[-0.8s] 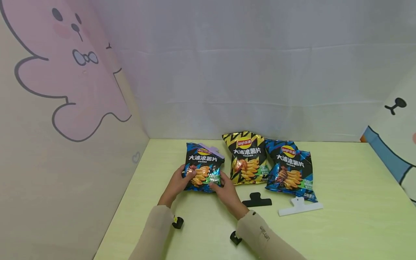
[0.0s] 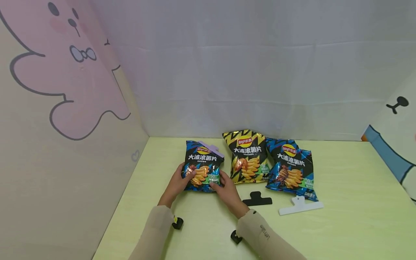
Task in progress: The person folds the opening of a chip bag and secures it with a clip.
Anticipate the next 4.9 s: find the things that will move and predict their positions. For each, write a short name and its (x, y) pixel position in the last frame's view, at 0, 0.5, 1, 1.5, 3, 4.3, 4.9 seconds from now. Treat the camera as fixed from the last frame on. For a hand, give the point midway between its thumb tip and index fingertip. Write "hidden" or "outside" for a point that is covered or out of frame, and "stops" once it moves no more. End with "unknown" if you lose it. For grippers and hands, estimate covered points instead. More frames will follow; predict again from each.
left hand: (190, 166) (189, 163) (191, 157) (195, 153) (233, 151) (235, 159) (235, 159)
right hand: (213, 175) (216, 175) (226, 172) (241, 164) (260, 156) (260, 160) (259, 160)

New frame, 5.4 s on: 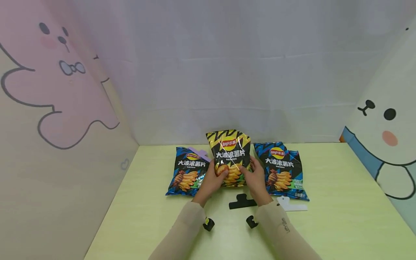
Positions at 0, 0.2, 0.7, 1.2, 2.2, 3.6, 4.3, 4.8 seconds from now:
yellow and black chip bag: (230, 158) (229, 158) (226, 159) (223, 162) (221, 171) (213, 192) stops
left hand: (221, 163) (219, 162) (215, 164) (211, 168) (209, 176) (200, 196) (201, 200) (195, 192)
right hand: (244, 161) (243, 160) (241, 162) (239, 166) (237, 175) (229, 196) (228, 185) (229, 179)

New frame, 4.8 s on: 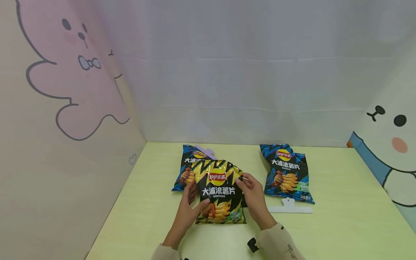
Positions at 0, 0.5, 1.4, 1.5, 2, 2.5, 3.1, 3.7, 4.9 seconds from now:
left hand: (201, 189) (199, 169) (224, 166) (225, 167) (225, 167) (223, 167) (218, 166) stops

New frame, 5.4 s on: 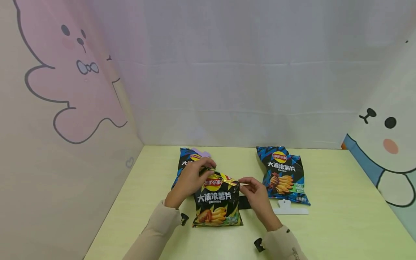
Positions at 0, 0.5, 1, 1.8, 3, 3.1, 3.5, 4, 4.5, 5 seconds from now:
black bag clip: (244, 204) (244, 204) (244, 201) (245, 201) (245, 192) (245, 192) (246, 187) (249, 183) (242, 183) (235, 182)
right hand: (238, 184) (238, 191) (240, 199) (242, 202) (243, 191) (243, 191) (245, 187) (250, 180) (242, 178) (235, 177)

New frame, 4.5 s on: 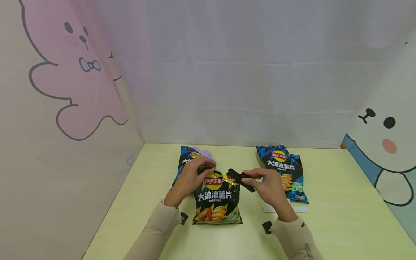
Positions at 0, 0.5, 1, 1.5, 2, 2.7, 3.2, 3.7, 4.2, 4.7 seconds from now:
black bag clip: (242, 180) (236, 179) (231, 177) (227, 175) (227, 176) (225, 175) (227, 173) stops
left hand: (214, 168) (213, 168) (213, 169) (211, 165) (210, 164) (208, 163) (195, 171) (201, 192) (211, 202) (212, 202)
right hand: (242, 176) (235, 175) (229, 173) (227, 171) (226, 171) (226, 170) (227, 169) stops

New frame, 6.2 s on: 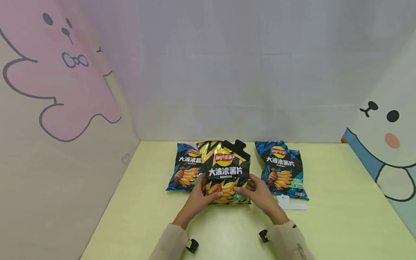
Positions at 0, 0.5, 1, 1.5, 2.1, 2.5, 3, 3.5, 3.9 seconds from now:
yellow and black chip bag: (226, 173) (228, 162) (230, 160) (231, 161) (232, 162) (233, 164) (233, 165) stops
black bag clip: (237, 149) (237, 138) (240, 136) (239, 139) (241, 141) (242, 143) (241, 145) stops
left hand: (213, 181) (214, 170) (217, 168) (218, 169) (219, 169) (220, 168) (221, 170) stops
right hand: (236, 181) (240, 169) (245, 165) (245, 166) (245, 167) (247, 168) (247, 170) stops

